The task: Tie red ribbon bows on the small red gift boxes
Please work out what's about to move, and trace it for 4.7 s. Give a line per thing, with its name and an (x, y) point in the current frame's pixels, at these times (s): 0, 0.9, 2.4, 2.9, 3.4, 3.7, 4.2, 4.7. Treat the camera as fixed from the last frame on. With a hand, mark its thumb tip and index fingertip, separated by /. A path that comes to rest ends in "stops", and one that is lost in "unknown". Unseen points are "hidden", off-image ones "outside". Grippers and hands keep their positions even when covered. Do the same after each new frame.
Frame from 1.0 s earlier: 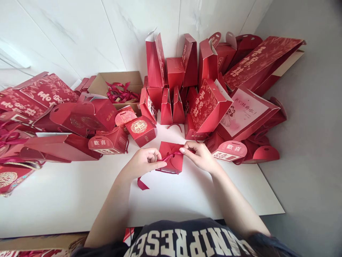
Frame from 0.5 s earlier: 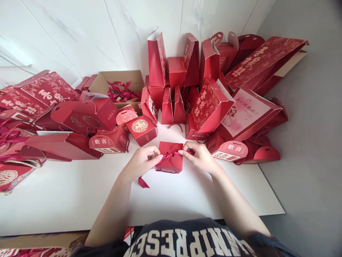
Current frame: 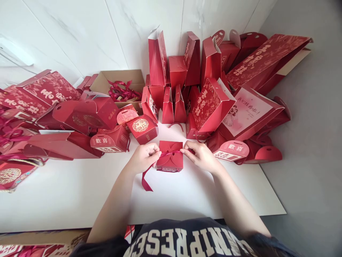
left hand: (161, 153)/(157, 158) (164, 153)/(155, 159) (160, 152)/(152, 161) (154, 147)/(149, 155) (158, 150)/(151, 159) (162, 157)/(158, 150) (154, 159)/(165, 155) (164, 156)/(162, 161)
right hand: (183, 150)/(189, 154) (185, 147)/(185, 148) (188, 147)/(190, 155) (187, 150)/(191, 157) (187, 145)/(189, 154) (181, 154)/(185, 154) (180, 155)/(182, 156) (179, 154)/(181, 156)

